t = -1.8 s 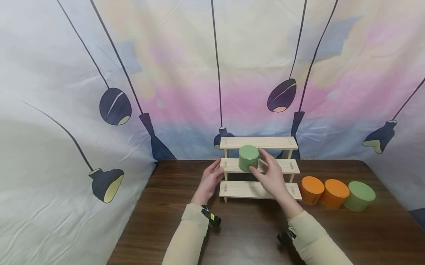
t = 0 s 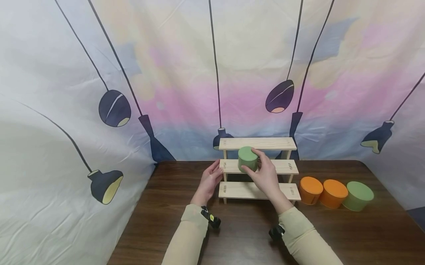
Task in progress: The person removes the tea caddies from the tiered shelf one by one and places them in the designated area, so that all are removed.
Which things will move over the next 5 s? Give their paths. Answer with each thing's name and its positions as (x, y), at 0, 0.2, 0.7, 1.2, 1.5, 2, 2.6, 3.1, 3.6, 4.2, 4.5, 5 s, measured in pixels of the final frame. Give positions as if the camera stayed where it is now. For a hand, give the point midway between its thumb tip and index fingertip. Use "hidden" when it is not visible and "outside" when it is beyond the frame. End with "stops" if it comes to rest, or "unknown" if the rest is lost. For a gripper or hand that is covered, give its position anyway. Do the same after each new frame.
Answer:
green cylindrical tea caddy: (248, 159) (248, 159) (250, 160) (262, 166) (278, 166) (312, 172) (354, 179) (385, 185) (394, 189) (389, 196) (385, 198) (383, 198)
right hand: (242, 158) (243, 158) (245, 158) (259, 163) (275, 163) (310, 169) (353, 175) (387, 179) (398, 184) (389, 191) (387, 194) (385, 196)

